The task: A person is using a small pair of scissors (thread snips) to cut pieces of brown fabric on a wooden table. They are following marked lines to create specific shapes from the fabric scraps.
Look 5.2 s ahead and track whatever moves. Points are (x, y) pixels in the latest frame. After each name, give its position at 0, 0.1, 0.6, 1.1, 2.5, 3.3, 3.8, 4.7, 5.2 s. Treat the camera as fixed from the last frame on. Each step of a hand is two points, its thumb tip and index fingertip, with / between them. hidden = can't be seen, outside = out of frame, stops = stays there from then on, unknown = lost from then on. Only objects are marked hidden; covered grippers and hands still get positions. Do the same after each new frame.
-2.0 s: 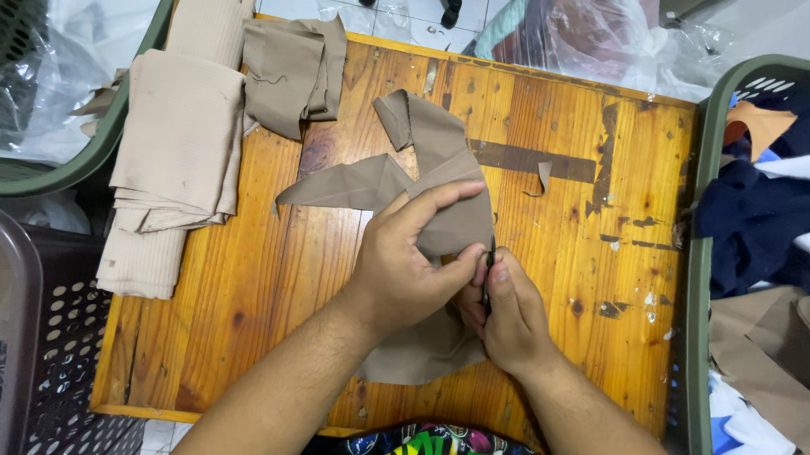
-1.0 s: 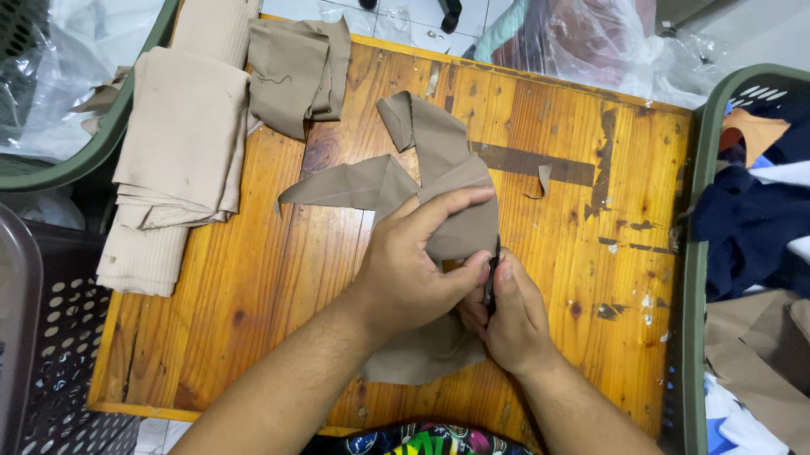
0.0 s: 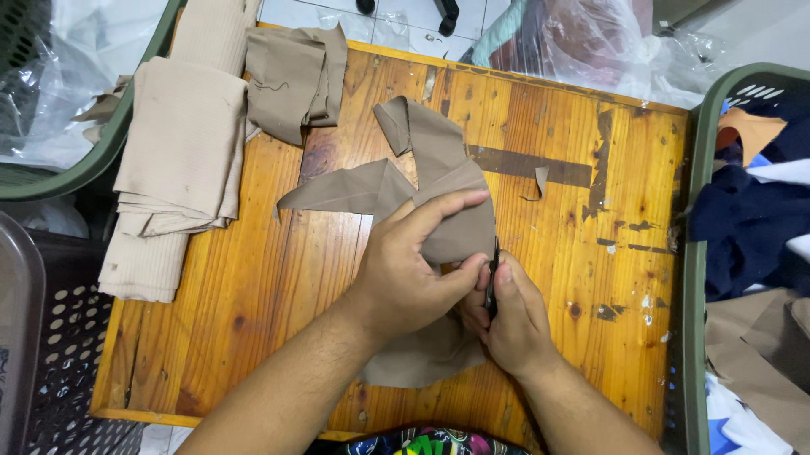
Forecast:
black thread snips: (492, 277) (493, 277) (494, 277) (497, 272) (533, 246) (520, 276) (520, 247) (497, 257) (500, 258)
large irregular brown fabric piece: (449, 236) (449, 236) (453, 239) (456, 239) (478, 256) (458, 239) (453, 234) (454, 237) (459, 243)
left hand: (482, 256)/(485, 194) (483, 257)/(482, 194) (487, 260)/(493, 201) (488, 262)/(490, 203) (514, 287)/(526, 200) (488, 256)/(498, 203) (482, 249)/(481, 191) (482, 248)/(466, 172) (487, 257)/(481, 187)
right hand: (507, 263)/(472, 288) (507, 263)/(472, 288) (511, 265)/(475, 292) (515, 263)/(479, 287) (545, 248)/(509, 246) (481, 284)/(503, 287) (528, 255)/(495, 241) (514, 269)/(470, 276) (513, 269)/(481, 277)

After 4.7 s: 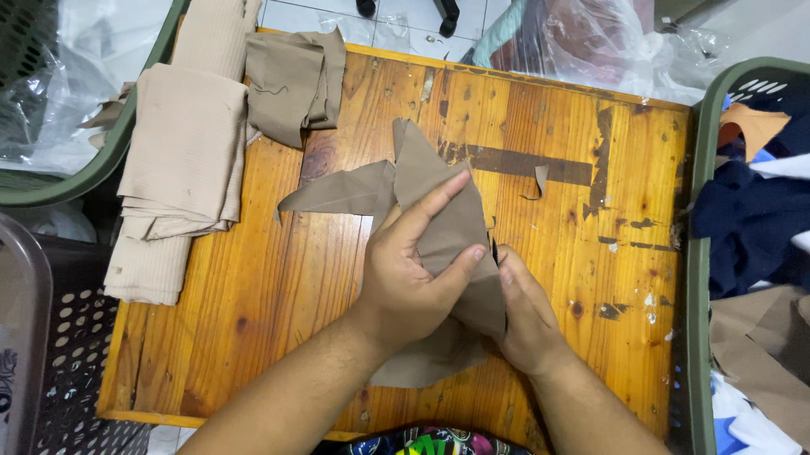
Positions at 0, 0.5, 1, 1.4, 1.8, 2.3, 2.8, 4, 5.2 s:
black thread snips: (495, 255) (498, 257) (496, 262) (498, 264) (496, 264) (495, 265) (500, 264) (504, 265) (509, 271)
large irregular brown fabric piece: (449, 235) (454, 241) (461, 245) (462, 246) (456, 238) (455, 238) (462, 247) (464, 248) (477, 259)
left hand: (478, 246)/(461, 170) (483, 254)/(476, 185) (492, 263)/(486, 196) (489, 263)/(483, 197) (478, 250)/(476, 201) (476, 248)/(472, 199) (484, 255)/(485, 206) (487, 260)/(489, 208) (499, 274)/(504, 221)
right hand: (512, 267)/(469, 274) (510, 267)/(479, 276) (506, 272)/(489, 278) (508, 270)/(489, 282) (504, 271)/(486, 278) (502, 273)/(485, 282) (509, 273)/(486, 272) (514, 271)/(492, 280) (520, 275)/(500, 284)

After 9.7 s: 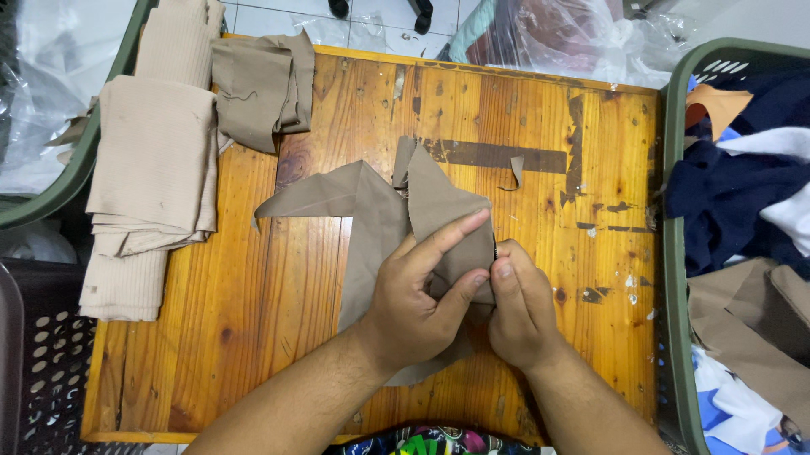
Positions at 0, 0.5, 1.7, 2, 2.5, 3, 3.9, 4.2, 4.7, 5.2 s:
black thread snips: (494, 262) (496, 269) (497, 268) (497, 268) (497, 265) (535, 236) (501, 262) (485, 257) (475, 257) (474, 257)
large irregular brown fabric piece: (461, 254) (460, 255) (460, 256) (461, 254) (460, 253) (466, 259) (432, 242) (423, 235) stops
left hand: (481, 271)/(482, 215) (482, 271)/(482, 215) (481, 273)/(482, 214) (482, 272)/(485, 214) (481, 271)/(482, 212) (486, 274)/(489, 218) (470, 249)/(444, 204) (463, 239)/(437, 197) (464, 246)/(437, 199) (464, 247)/(437, 201)
right hand: (503, 261)/(483, 279) (507, 264)/(486, 283) (509, 261)/(483, 279) (509, 261)/(486, 280) (508, 261)/(494, 285) (542, 249)/(504, 235) (526, 256)/(474, 249) (496, 258)/(472, 261) (488, 264)/(465, 274) (488, 262)/(464, 275)

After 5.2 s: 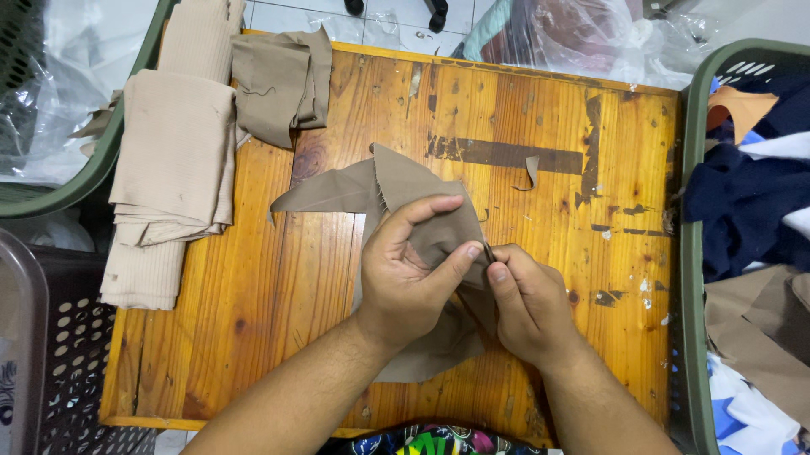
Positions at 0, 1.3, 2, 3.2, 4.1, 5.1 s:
black thread snips: (489, 255) (489, 256) (490, 253) (528, 238) (497, 250) (499, 259)
large irregular brown fabric piece: (438, 233) (440, 232) (442, 231) (455, 243) (447, 235) (454, 242)
left hand: (480, 245)/(454, 198) (471, 244)/(456, 199) (474, 243)/(459, 201) (490, 253)/(476, 205) (483, 250)/(449, 187) (484, 259)/(462, 199)
right hand: (503, 260)/(477, 273) (497, 267)/(485, 279) (498, 262)/(485, 274) (525, 247)/(502, 238) (511, 257)/(484, 270) (516, 262)/(495, 291)

